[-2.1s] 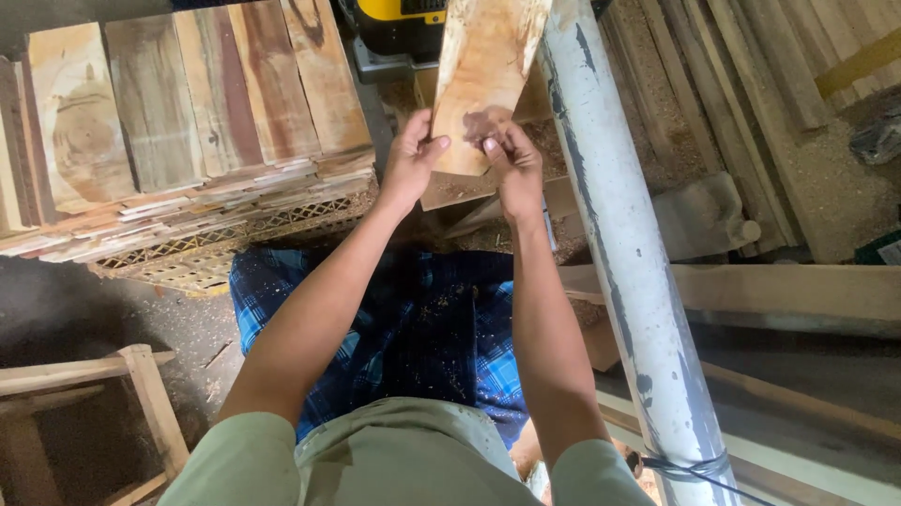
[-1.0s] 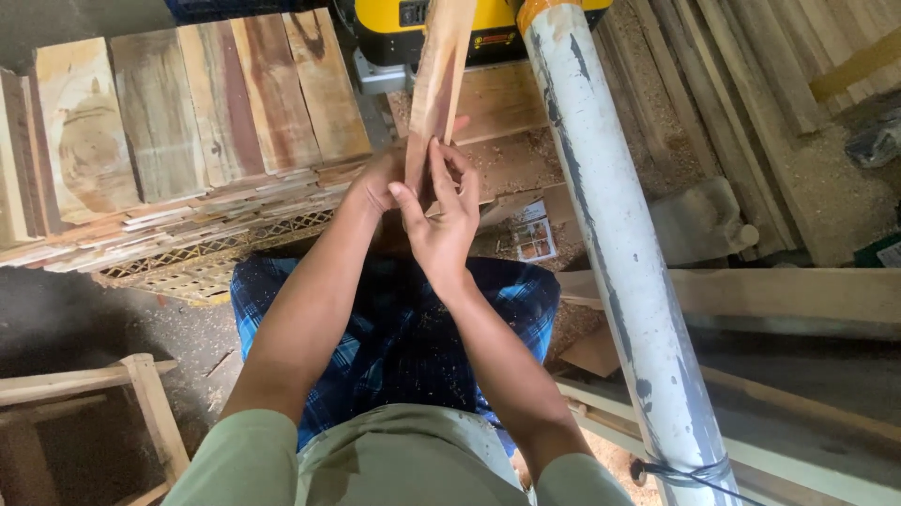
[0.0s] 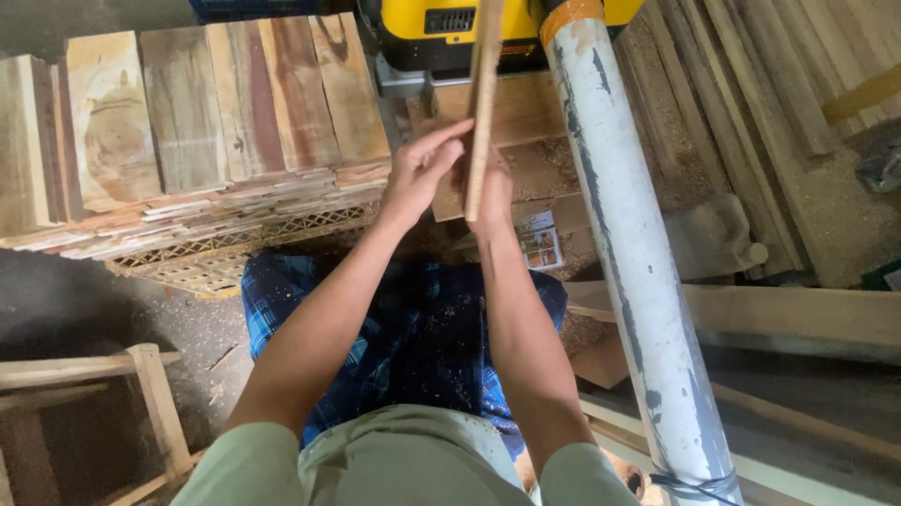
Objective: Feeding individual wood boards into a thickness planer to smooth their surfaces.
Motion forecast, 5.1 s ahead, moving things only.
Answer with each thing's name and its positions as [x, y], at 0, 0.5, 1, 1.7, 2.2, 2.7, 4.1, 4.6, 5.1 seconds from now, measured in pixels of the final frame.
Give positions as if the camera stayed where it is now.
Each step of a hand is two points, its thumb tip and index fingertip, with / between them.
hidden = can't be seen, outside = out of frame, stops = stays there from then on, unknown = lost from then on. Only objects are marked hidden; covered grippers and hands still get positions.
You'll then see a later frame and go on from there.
pale wood board with dark purple patch: [486, 91] [444, 109] [456, 93] [338, 86] [49, 160] outside outside outside outside
left hand: [460, 149]/[468, 127] [423, 117]/[422, 91] [423, 139]/[415, 116] [320, 129]/[318, 111] [61, 191]/[74, 179] outside outside outside [35, 174]/outside
right hand: [484, 148]/[463, 145] [480, 148]/[448, 143] [462, 143]/[465, 123] [368, 154]/[384, 109] [133, 247]/[120, 168] [48, 225]/[40, 156] [86, 231]/[54, 171] [85, 232]/[55, 172] [110, 212]/[58, 167]

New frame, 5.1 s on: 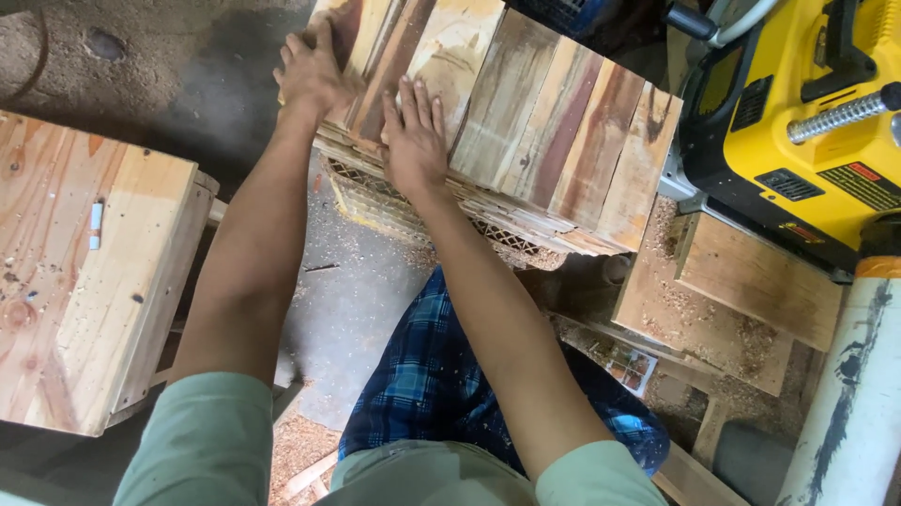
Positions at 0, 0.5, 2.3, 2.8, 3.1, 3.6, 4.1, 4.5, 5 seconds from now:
pale wood board with dark purple patch: [348, 35] [346, 25] [342, 44] [342, 44] [342, 44] [342, 44] [343, 58] [344, 50] [340, 46]
narrow pale grey wood board: hidden hidden hidden [290, 13] [403, 47] [405, 68] stops
right hand: [390, 145]/[387, 88] [382, 148]/[384, 88] [197, 8]/outside [296, 14]/outside [395, 93]/[397, 93] [417, 149]/[421, 108] [453, 171]/[420, 119] [411, 163]/[423, 109] [411, 161]/[431, 106]

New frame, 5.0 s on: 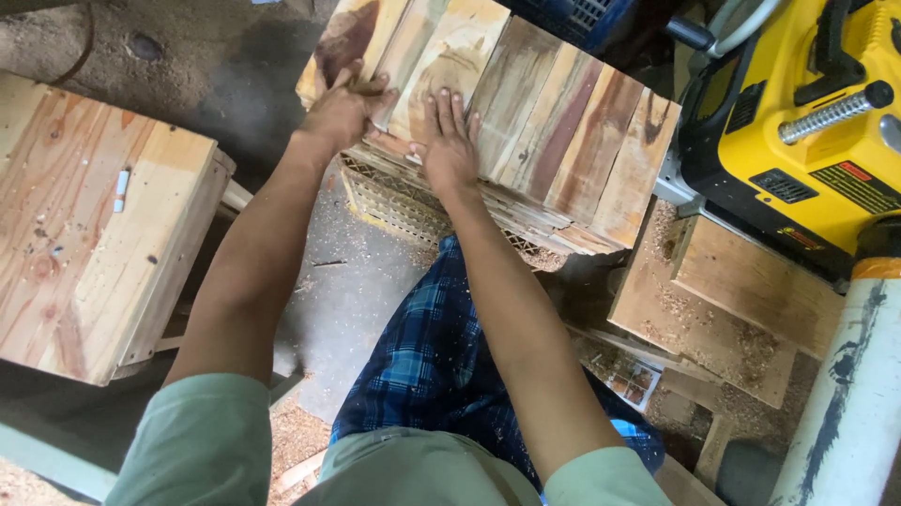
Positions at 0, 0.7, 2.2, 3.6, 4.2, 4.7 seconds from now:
left hand: [351, 131]/[398, 98] [388, 119]/[404, 95] [384, 115]/[379, 74] [681, 277]/[701, 256] [674, 276]/[693, 255] [665, 272]/[678, 257]
right hand: [409, 145]/[429, 95] [415, 148]/[424, 96] [420, 150]/[429, 100] [678, 275]/[705, 269] [674, 273]/[705, 269] [689, 280]/[708, 281]

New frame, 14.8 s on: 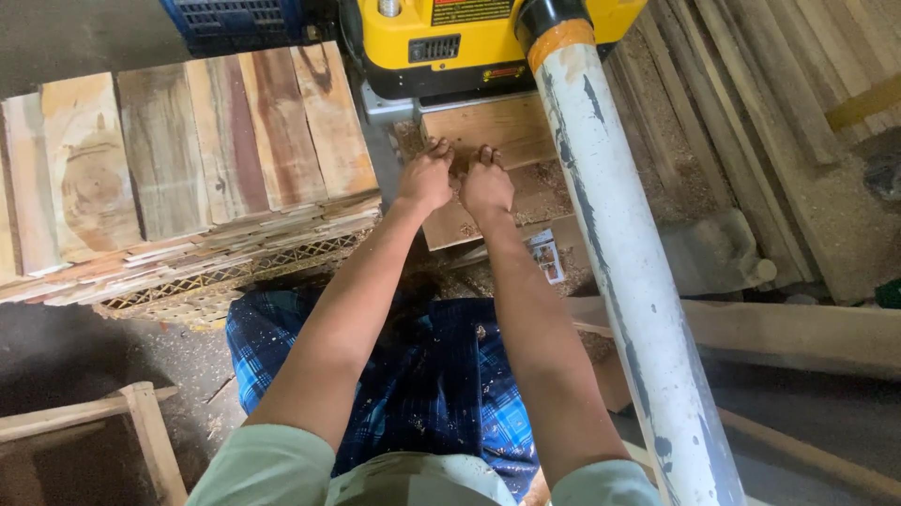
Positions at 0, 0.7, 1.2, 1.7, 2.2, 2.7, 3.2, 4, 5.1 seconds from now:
wood board with reddish-brown stripe: hidden hidden hidden hidden hidden hidden hidden [480, 104] [485, 127]
left hand: [449, 185]/[451, 154] [449, 181]/[451, 156] [451, 179]/[450, 155] [454, 179]/[452, 163] [453, 178]/[450, 162] [455, 178]/[452, 162] [455, 178]/[452, 161] [456, 180]/[451, 159] [488, 203]/[479, 162]
right hand: [461, 178]/[477, 159] [462, 179]/[477, 157] [460, 180]/[476, 157] [463, 181]/[476, 157] [464, 179]/[475, 155] [464, 180]/[477, 155] [465, 179]/[478, 154] [467, 177]/[509, 136] [509, 150]/[518, 152]

